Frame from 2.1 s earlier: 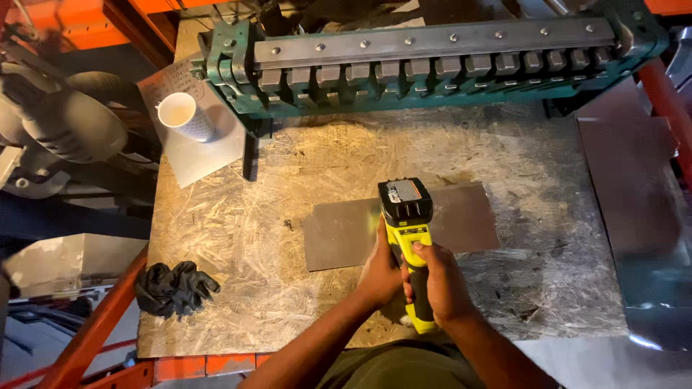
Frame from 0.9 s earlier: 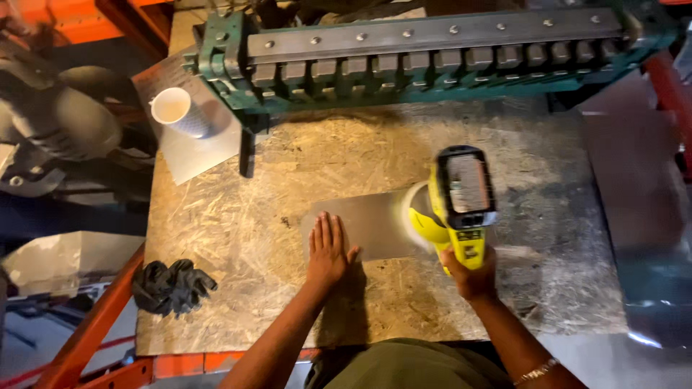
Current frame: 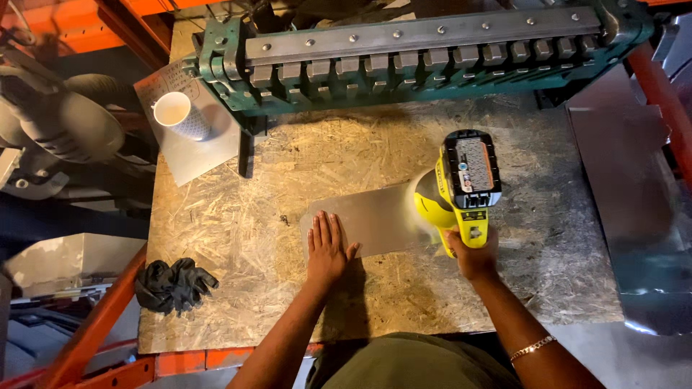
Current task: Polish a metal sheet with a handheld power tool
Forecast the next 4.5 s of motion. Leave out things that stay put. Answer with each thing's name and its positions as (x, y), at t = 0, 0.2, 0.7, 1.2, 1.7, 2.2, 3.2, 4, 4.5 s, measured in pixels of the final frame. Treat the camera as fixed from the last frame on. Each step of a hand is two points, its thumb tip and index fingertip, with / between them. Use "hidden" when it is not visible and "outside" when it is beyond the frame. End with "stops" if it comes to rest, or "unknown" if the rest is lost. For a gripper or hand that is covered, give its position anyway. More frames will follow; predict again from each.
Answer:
yellow and black cordless polisher: (460, 196) (469, 196) (463, 205) (440, 201) (423, 199) (453, 208) (455, 192) (423, 201) (440, 197)
right hand: (445, 233)/(454, 232) (451, 238)/(460, 236) (448, 250)/(455, 245) (429, 243)/(437, 239) (414, 242)/(427, 239) (437, 252)/(446, 251) (438, 235)/(445, 232) (416, 244)/(426, 239) (431, 241)/(440, 239)

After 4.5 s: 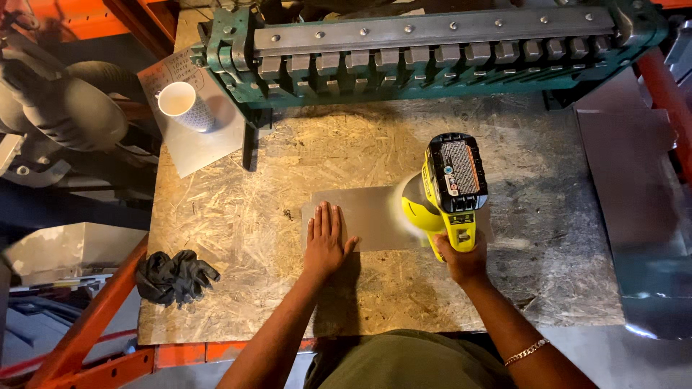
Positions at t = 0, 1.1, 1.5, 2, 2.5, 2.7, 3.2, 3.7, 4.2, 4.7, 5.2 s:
yellow and black cordless polisher: (446, 194) (484, 206) (487, 192) (460, 197) (462, 198) (472, 196) (481, 180) (452, 188) (421, 193) (437, 201) (479, 198)
right hand: (435, 238)/(444, 236) (467, 250)/(474, 248) (465, 234)/(473, 233) (448, 242)/(455, 239) (460, 245)/(465, 240) (472, 247)/(478, 236) (484, 227)/(492, 219) (465, 235)/(472, 225) (436, 238)/(444, 227) (453, 250)/(461, 238) (482, 248)/(491, 237)

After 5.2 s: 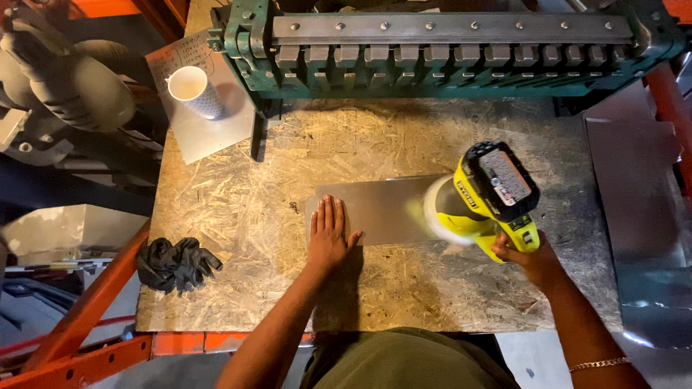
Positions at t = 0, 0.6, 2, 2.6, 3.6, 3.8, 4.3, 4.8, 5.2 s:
yellow and black cordless polisher: (487, 200) (482, 197) (449, 197) (475, 197) (440, 197) (433, 198) (461, 192) (478, 184) (460, 186)
right hand: (488, 250)/(496, 240) (478, 248)/(488, 239) (452, 248)/(460, 239) (472, 249)/(481, 238) (427, 244)/(437, 243) (420, 242)/(428, 240) (448, 235)/(457, 234) (458, 226)/(467, 227) (444, 227)/(452, 228)

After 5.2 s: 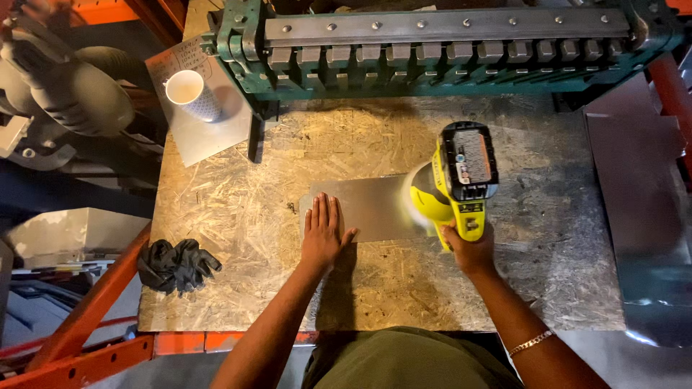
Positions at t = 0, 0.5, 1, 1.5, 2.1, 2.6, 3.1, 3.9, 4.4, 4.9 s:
yellow and black cordless polisher: (456, 184) (423, 180) (444, 187) (478, 188) (470, 195) (432, 193) (420, 194) (457, 206) (486, 201) (469, 204)
right hand: (441, 226)/(449, 226) (415, 224)/(423, 222) (434, 232)/(442, 229) (460, 230)/(469, 231) (450, 242)/(460, 239) (423, 238)/(433, 236) (417, 239)/(426, 238) (452, 252)/(459, 248) (472, 248)/(479, 246) (458, 252)/(465, 247)

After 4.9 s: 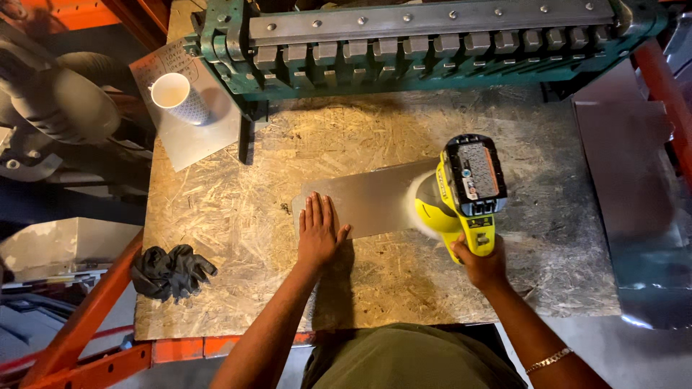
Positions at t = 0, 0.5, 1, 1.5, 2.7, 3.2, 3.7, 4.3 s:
yellow and black cordless polisher: (462, 196) (426, 190) (390, 189) (403, 190) (461, 171) (420, 174) (428, 175) (457, 173)
right hand: (453, 244)/(460, 239) (419, 239)/(428, 235) (400, 238)/(403, 229) (410, 238)/(420, 223) (451, 218)/(458, 213) (420, 221)/(425, 216) (427, 218)/(431, 218) (449, 219)/(455, 217)

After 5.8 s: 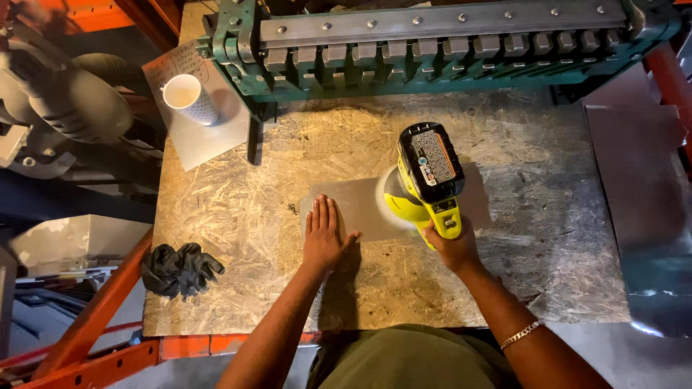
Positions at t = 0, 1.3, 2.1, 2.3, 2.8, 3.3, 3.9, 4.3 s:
yellow and black cordless polisher: (424, 183) (484, 174) (461, 191) (452, 189) (426, 184) (424, 193) (457, 198) (483, 197)
right hand: (425, 229)/(431, 226) (467, 218)/(473, 216) (455, 239)/(460, 233) (446, 234)/(451, 230) (424, 231)/(432, 230) (427, 240)/(432, 236) (452, 245)/(460, 240) (472, 247)/(478, 240)

